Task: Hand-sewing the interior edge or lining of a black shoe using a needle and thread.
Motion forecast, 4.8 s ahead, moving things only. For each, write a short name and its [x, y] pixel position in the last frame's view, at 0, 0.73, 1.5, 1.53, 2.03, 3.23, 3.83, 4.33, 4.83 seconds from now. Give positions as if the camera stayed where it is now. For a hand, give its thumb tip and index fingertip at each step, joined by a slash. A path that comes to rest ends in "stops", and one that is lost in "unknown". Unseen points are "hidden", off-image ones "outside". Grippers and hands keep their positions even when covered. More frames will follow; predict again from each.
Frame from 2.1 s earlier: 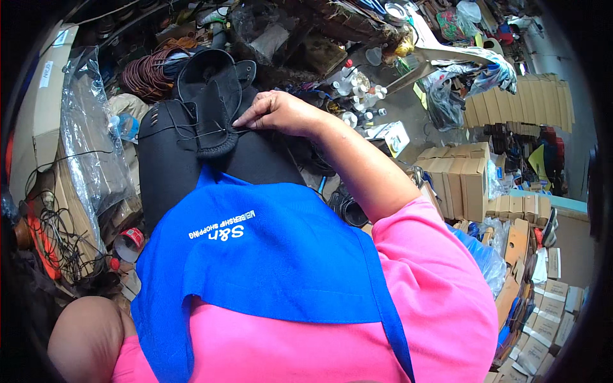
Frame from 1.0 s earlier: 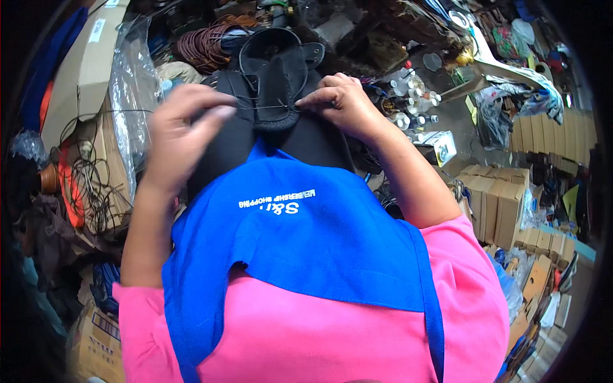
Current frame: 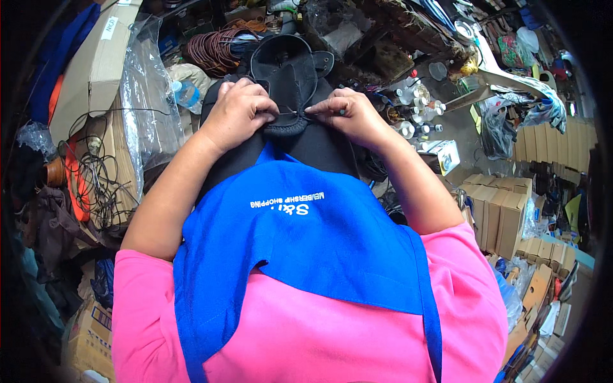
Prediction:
black shoe: [286, 85] [288, 84] [288, 84] [288, 84] [293, 81] [289, 80] [288, 72] stops
sewing needle: [290, 110] [290, 108] [290, 109] [290, 109] [294, 106] [292, 107] [298, 108] [320, 103] hidden
black thread: [287, 114] [299, 113] [300, 113] [300, 114] [300, 114] [301, 112] [299, 110] [314, 113] [322, 105]
left hand: [267, 118]/[272, 112] [262, 115]/[277, 109] [266, 115]/[281, 111] [267, 115]/[280, 111] [277, 108]/[287, 107] [282, 118]/[282, 109] [289, 110]/[288, 104] [280, 108]/[280, 103] [288, 110]/[284, 107]
right hand: [321, 119]/[310, 111] [328, 112]/[311, 109] [325, 112]/[310, 109] [325, 113]/[310, 109] [323, 115]/[306, 108] [313, 118]/[307, 105] [305, 113]/[310, 110] [328, 118]/[333, 114] [344, 82]/[345, 77]

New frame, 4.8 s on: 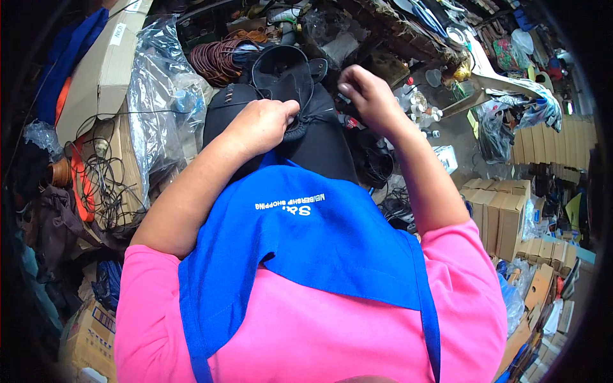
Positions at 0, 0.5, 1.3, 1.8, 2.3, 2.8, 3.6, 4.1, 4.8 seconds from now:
black thread: [321, 114] [298, 114] [281, 119] [280, 116] [315, 118] [299, 122] hidden hidden [295, 125]
left hand: [288, 119]/[285, 116] [279, 122]/[282, 117] [247, 160]/[246, 158] [47, 170]/[41, 163] [296, 112]/[300, 98] [294, 116]/[301, 109] [287, 123]/[301, 116] [286, 119]/[293, 111] [259, 135]/[260, 125]
right hand: [341, 92]/[342, 87] [322, 118]/[313, 115] [317, 127]/[317, 129] [436, 162]/[436, 157] [327, 111]/[319, 104] [319, 122]/[313, 116] [313, 122]/[310, 120] [320, 122]/[311, 119] [309, 134]/[315, 121]

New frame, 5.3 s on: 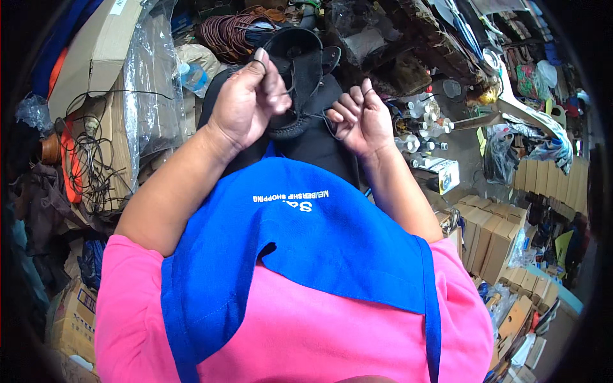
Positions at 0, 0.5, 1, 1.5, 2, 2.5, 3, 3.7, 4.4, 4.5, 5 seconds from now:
sewing needle: hidden hidden hidden hidden hidden hidden [320, 114] [322, 112] [322, 112] [316, 114] [307, 109]
black thread: [308, 115] [299, 115] [287, 111] [279, 116] [304, 119] [334, 124] [321, 123] [313, 117] [311, 116] [309, 116] [288, 115]
left hand: [257, 50]/[267, 83] [228, 58]/[222, 92] [163, 76]/[168, 66] [270, 68]/[257, 58] [315, 113]/[326, 90] [312, 111]/[319, 95] [306, 105]/[316, 98] [310, 105]/[323, 100] [309, 109]/[324, 101] [307, 109]/[323, 100] [255, 118]/[266, 111]
right hand: [371, 77]/[363, 101] [396, 94]/[396, 122] [397, 117]/[404, 97] [305, 110]/[321, 108] [317, 125]/[328, 121] [350, 142]/[365, 148] [346, 130]/[335, 116] [349, 125]/[334, 111] [334, 120]/[330, 110] [328, 119]/[327, 110] [333, 136]/[320, 119]

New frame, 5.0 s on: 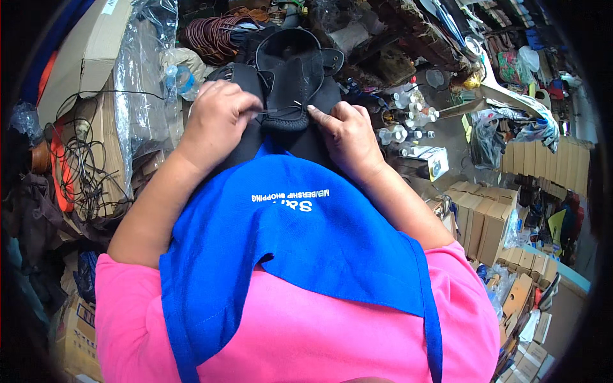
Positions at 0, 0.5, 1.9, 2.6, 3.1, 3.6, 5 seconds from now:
black thread: [280, 110] [308, 113] [304, 111] stops
left hand: [248, 114]/[259, 106] [273, 108]/[285, 101] [278, 111]/[285, 105] [277, 117]/[278, 113] [274, 115]/[279, 107] [280, 112]/[282, 101] [291, 116]/[288, 107]
right hand: [325, 128]/[312, 113] [334, 113]/[315, 106] [332, 116]/[312, 105] [318, 120]/[309, 107] [315, 118]/[310, 104] [316, 116]/[309, 104] [311, 112]/[308, 104]

